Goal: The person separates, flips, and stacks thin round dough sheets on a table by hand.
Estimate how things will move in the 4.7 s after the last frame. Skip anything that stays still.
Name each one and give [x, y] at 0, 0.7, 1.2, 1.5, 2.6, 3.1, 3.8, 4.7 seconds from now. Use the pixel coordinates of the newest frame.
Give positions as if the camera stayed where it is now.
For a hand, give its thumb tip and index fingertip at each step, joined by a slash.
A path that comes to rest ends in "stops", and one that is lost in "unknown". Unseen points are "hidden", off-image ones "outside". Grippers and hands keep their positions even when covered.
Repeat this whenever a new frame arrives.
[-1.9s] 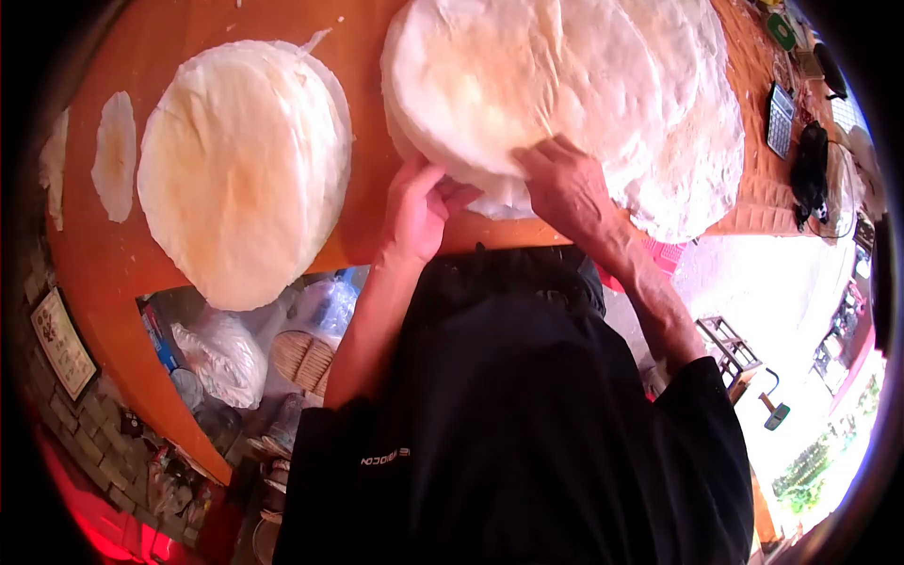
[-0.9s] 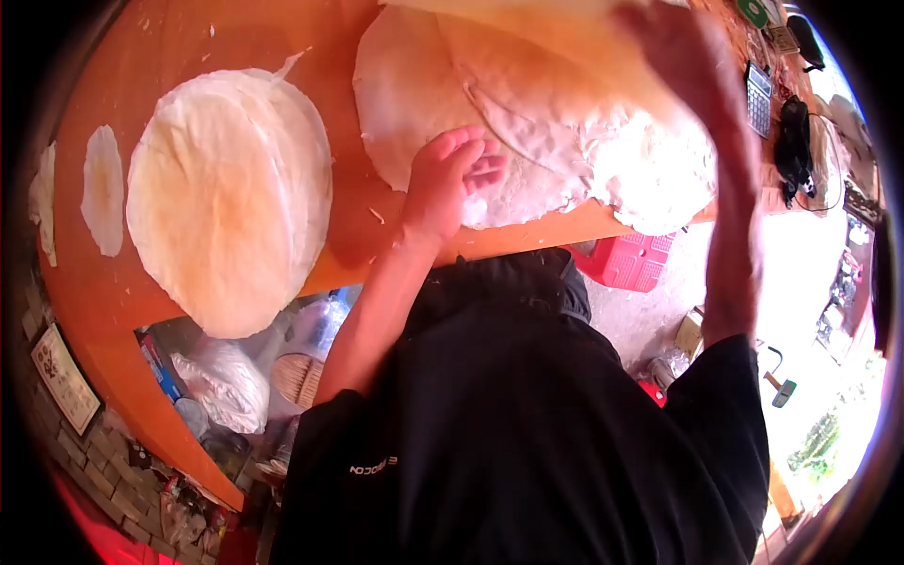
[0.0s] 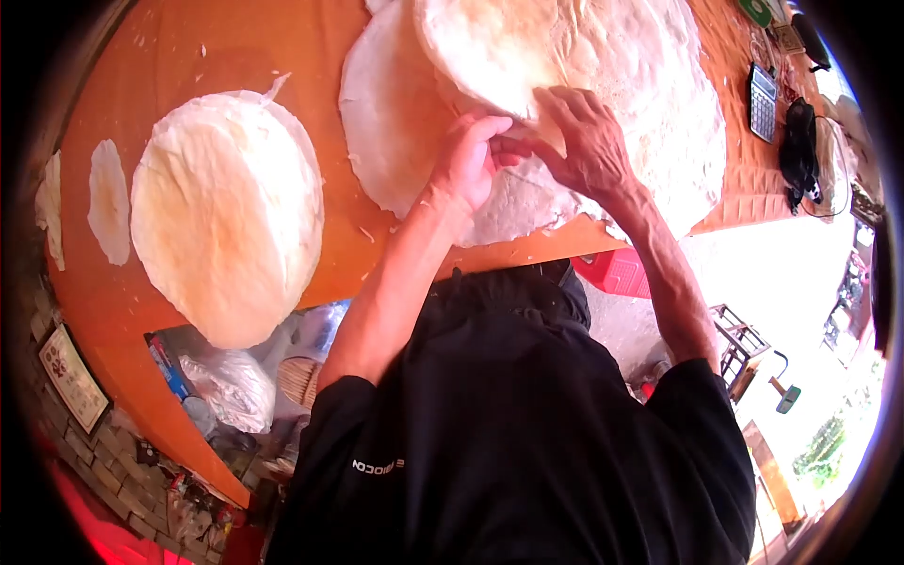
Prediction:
bunch of thin round dough sheets: [530, 42] [553, 70] [520, 122] [509, 121] [208, 236] [223, 237] [222, 222] [222, 205]
thin round dough sheet: hidden hidden hidden hidden [628, 132] [628, 132] [628, 132] [645, 125]
left hand: [503, 117]/[515, 112] [512, 164]/[519, 155] [445, 175]/[431, 140] [422, 178]/[407, 150] [156, 300]/[154, 287] [174, 325]/[176, 295] [168, 308]/[170, 279] [320, 315]/[339, 313]
right hand: [535, 128]/[541, 94] [594, 148]/[588, 142] [666, 122]/[669, 121] [622, 69]/[635, 66] [238, 179]/[250, 175] [231, 156]/[246, 111] [257, 110]/[271, 93] [623, 237]/[640, 189]

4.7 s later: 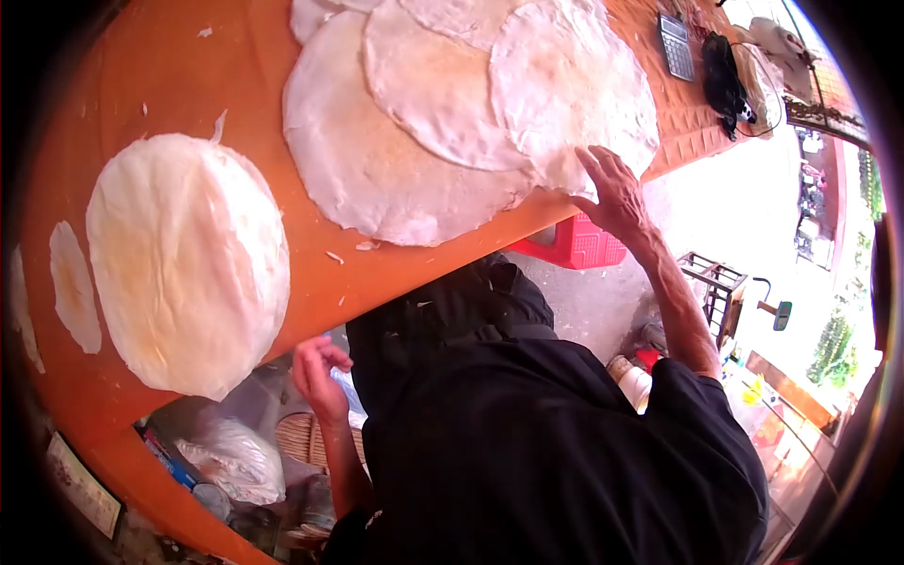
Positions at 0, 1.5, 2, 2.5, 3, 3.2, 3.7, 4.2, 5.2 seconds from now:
thin round dough sheet: [572, 92] [593, 7] [572, 96] outside outside outside outside outside [482, 34]
thin round dough sheet: [438, 88] hidden [451, 73] [507, 83] [507, 83] [507, 83] [507, 83] [507, 83] [490, 133]
left hand: [306, 349]/[325, 343] [438, 141]/[460, 142] [436, 135]/[465, 124] [416, 143]/[410, 143] [446, 33]/[448, 39] [454, 26]/[458, 32] [462, 22]/[477, 35] [447, 15]/[469, 21] [437, 152]/[439, 146]
right hand: [580, 199]/[583, 149] [756, 86]/[750, 72] [647, 159]/[654, 158] unknown

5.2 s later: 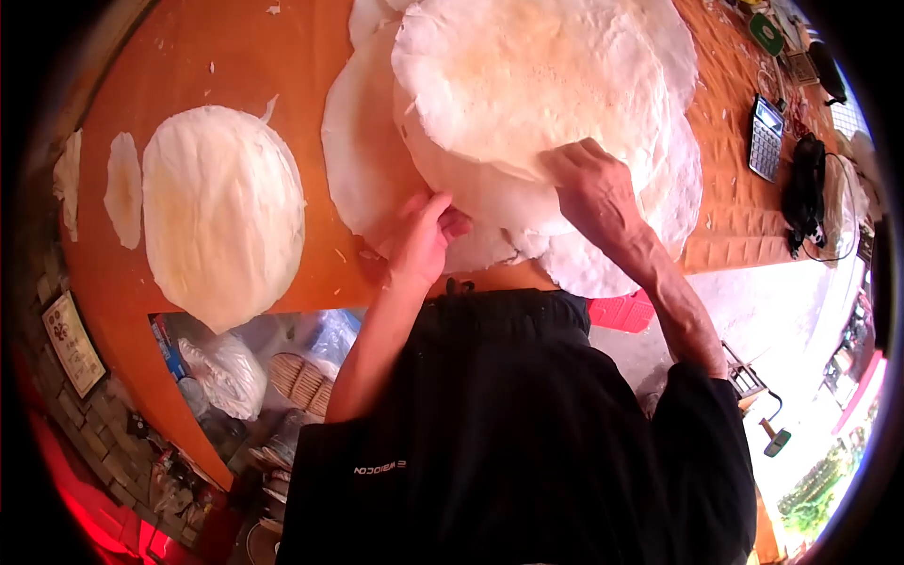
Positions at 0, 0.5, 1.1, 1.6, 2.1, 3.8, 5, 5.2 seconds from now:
thin round dough sheet: [530, 78] [526, 107] [540, 85] [620, 137] [563, 176] [509, 188] [514, 189] [524, 194]
thin round dough sheet: [657, 219] [657, 219] [657, 219] [571, 242] hidden hidden hidden hidden
left hand: [446, 194]/[454, 187] [472, 190]/[498, 191] [531, 220]/[534, 222] [496, 221]/[499, 228] [443, 217]/[488, 206] [428, 231]/[418, 193] [421, 211]/[407, 188] [422, 211]/[411, 187]
right hand: [562, 178]/[557, 176] [543, 208]/[532, 181] [653, 116]/[645, 111] [703, 223]/[687, 205] [571, 279]/[566, 269] unknown

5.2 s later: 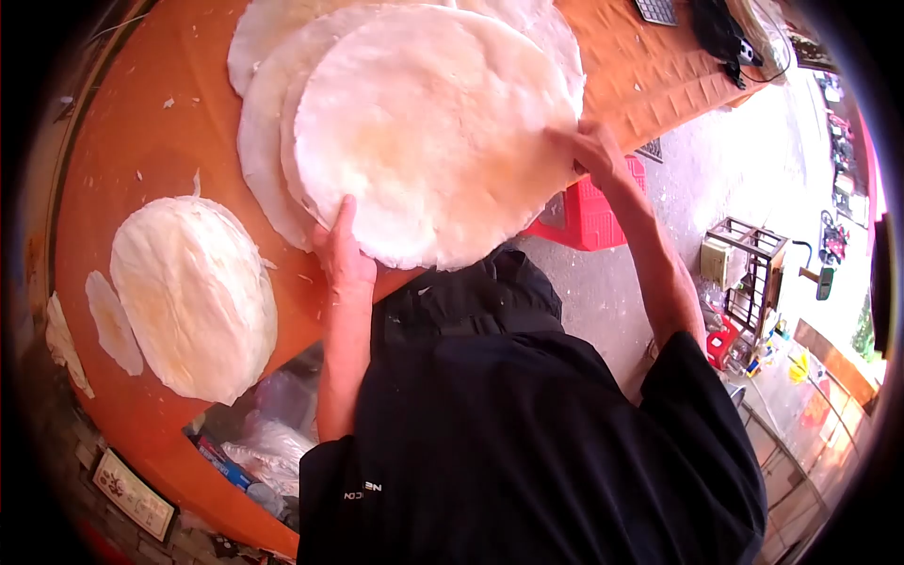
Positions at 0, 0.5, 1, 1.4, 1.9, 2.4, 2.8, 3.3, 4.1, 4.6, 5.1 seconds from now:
thin round dough sheet: [435, 137] [424, 137] [407, 122] [359, 142] [359, 135] [359, 135] [344, 111] [358, 110] [334, 27] [331, 27] outside
left hand: [351, 197]/[337, 186] [353, 193]/[341, 186] [332, 126]/[319, 105] [293, 214]/[274, 199] [291, 221]/[275, 214] [289, 219]/[276, 212] [286, 222]/[279, 219] [306, 215]/[293, 199] [299, 107]/[282, 105] [301, 124]/[303, 124] [241, 107]/[286, 71]
right hand: [551, 127]/[555, 143] [540, 132]/[552, 145] [557, 118]/[545, 127] [472, 112]/[477, 109] [469, 99]/[499, 77] [461, 84]/[480, 89] [405, 61]/[402, 73] [435, 42]/[427, 42] outside outside outside

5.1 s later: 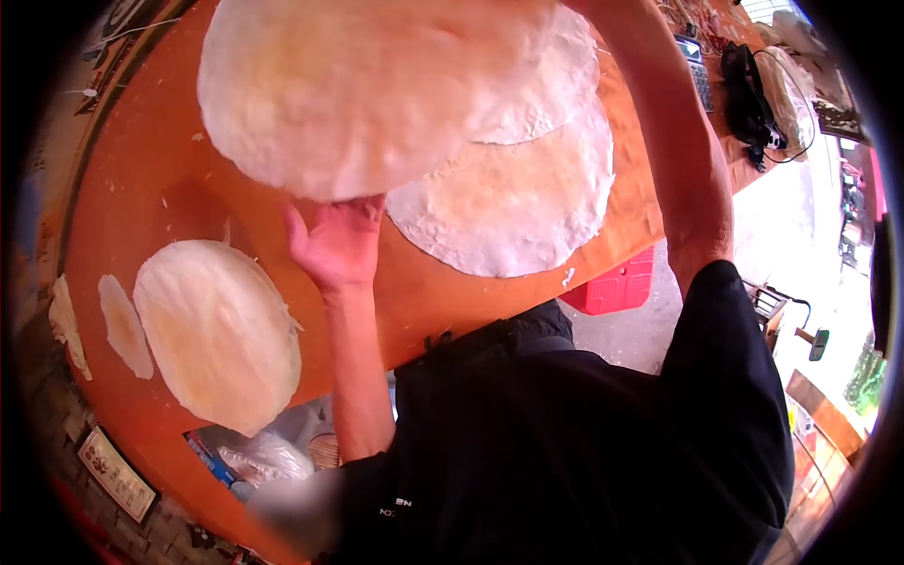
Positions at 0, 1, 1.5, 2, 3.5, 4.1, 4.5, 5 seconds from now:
thin round dough sheet: [374, 78] [478, 50] [490, 61] [507, 78] [518, 158] [521, 161] [558, 244] [524, 166]
left hand: [283, 199]/[328, 159] [480, 117]/[467, 112] unknown
right hand: outside [577, 23]/[572, 23] unknown

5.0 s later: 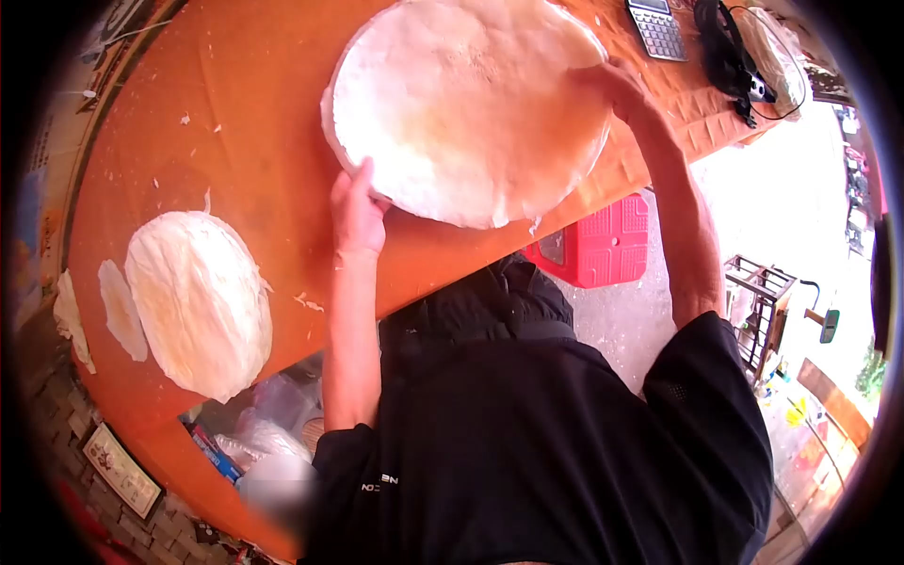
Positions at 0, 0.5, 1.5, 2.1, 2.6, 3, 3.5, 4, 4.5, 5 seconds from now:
thin round dough sheet: [470, 106] [473, 104] [398, 151] [460, 143] [456, 142] [458, 141] [453, 140] [469, 134] [168, 318] [193, 328]
left hand: [350, 158]/[373, 151] [391, 193]/[391, 187] [296, 215]/[339, 171] [361, 167]/[355, 167] [358, 184]/[322, 178] [361, 181]/[352, 185] [343, 183]/[339, 186] [358, 183]/[347, 176] [142, 385]/[138, 371] [184, 384]/[184, 378]
right hand: [574, 74]/[576, 78] [576, 65]/[574, 71] [608, 72]/[589, 68] [566, 88]/[560, 94] [569, 110]/[561, 107] [566, 112]/[557, 107] [561, 100]/[558, 102] [596, 78]/[597, 73] [131, 162]/[136, 157] [169, 257]/[178, 217]

